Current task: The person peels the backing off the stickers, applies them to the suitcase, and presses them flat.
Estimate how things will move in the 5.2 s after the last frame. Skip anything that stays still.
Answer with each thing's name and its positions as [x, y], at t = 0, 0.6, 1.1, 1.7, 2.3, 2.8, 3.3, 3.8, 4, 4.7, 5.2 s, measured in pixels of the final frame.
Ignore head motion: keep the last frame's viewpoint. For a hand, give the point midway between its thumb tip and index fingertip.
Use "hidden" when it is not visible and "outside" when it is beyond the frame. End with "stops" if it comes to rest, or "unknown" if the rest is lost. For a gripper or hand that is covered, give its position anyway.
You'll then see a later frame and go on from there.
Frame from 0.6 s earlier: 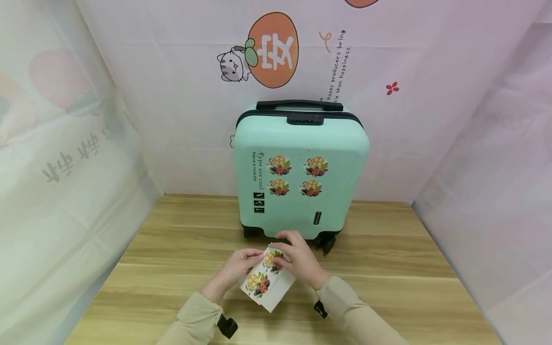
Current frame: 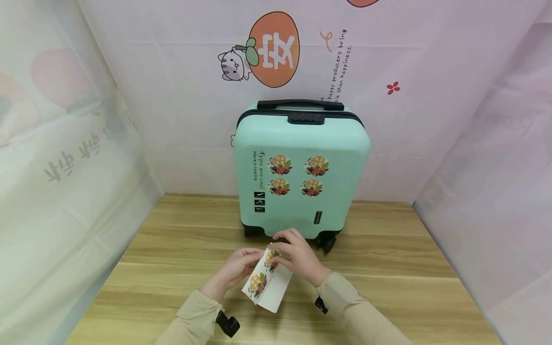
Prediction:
left hand: [272, 256] [273, 256] [274, 258] [275, 262] [275, 263] [274, 260] [276, 259] [276, 260] [276, 260] [267, 256] [261, 255]
right hand: [275, 255] [274, 260] [274, 262] [274, 264] [274, 265] [273, 262] [273, 261] [273, 262] [274, 262] [277, 269] [287, 263]

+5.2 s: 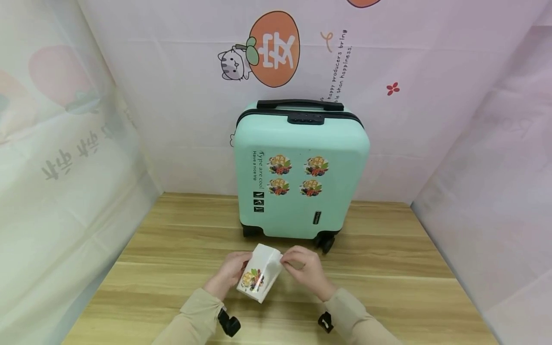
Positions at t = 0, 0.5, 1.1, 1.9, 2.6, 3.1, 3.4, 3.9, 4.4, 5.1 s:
white sticker backing sheet: [260, 273] [265, 275] [271, 281] stops
colorful fruit sticker: [274, 262] [282, 247] [281, 249] [276, 250] [275, 246] [274, 241] [274, 227] [277, 208] stops
colorful fruit sticker: [252, 279] [258, 283] [268, 287] stops
left hand: [260, 255] [263, 258] [260, 245] [271, 243] [273, 246] [272, 238] [272, 224] [276, 206] stops
right hand: [286, 263] [294, 242] [293, 244] [287, 243] [293, 229] [286, 238] [285, 226] [287, 208] [287, 205] [289, 211]

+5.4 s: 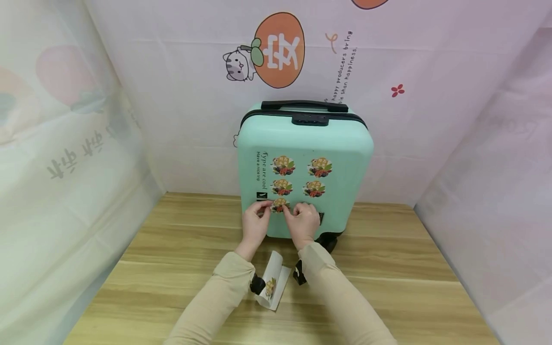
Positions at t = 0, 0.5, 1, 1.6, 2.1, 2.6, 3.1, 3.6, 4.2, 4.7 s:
left hand: [277, 204] [274, 205] [274, 212] [270, 220] [269, 220] [268, 223] [264, 225] [262, 225] unknown
right hand: [294, 212] [296, 213] [297, 214] [293, 218] [293, 216] [281, 220] [282, 218] [286, 216] [284, 217] [279, 220]

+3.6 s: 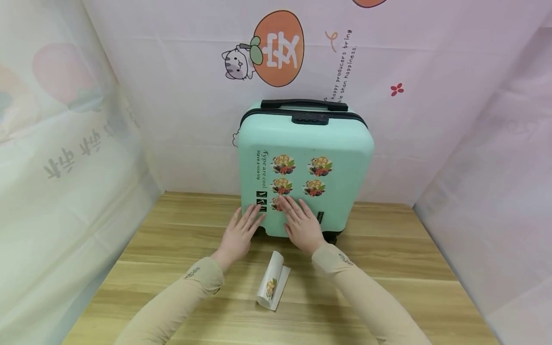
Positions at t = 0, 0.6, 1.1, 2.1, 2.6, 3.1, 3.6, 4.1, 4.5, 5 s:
right hand: [286, 215] [284, 216] [279, 220] [289, 220] [282, 219] [295, 218] [300, 227] [303, 248] [298, 260] [296, 264]

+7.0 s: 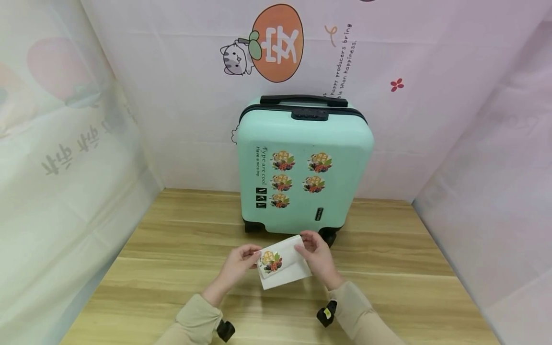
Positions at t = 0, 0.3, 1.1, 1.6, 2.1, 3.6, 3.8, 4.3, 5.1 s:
white sticker backing sheet: [284, 263] [283, 265] [282, 266] [282, 268] [282, 268] [283, 262] [283, 262] [281, 259] [270, 253]
colorful fruit sticker: [272, 262] [274, 262] [276, 259] [275, 260] [275, 261] [272, 263] [272, 264] [270, 261] [283, 252]
right hand: [303, 240] [295, 243] [282, 252] [280, 254] [281, 255] [280, 259] [281, 260] [281, 264] [296, 255]

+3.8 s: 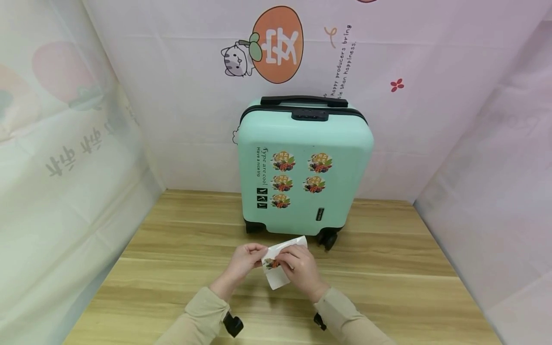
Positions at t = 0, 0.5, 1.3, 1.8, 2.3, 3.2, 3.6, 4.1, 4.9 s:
white sticker backing sheet: [284, 262] [282, 259] [271, 253] [267, 258] [271, 260] stops
colorful fruit sticker: [273, 264] [271, 261] [283, 252] [289, 242] [288, 246] [288, 249] [287, 241] [296, 227] [308, 207]
left hand: [274, 250] [271, 249] [260, 252] [255, 256] [274, 241] [284, 250] [284, 240] [293, 226] [305, 208]
right hand: [282, 260] [281, 264] [297, 255] [303, 242] [300, 242] [304, 231] [306, 232] [309, 226] [320, 208]

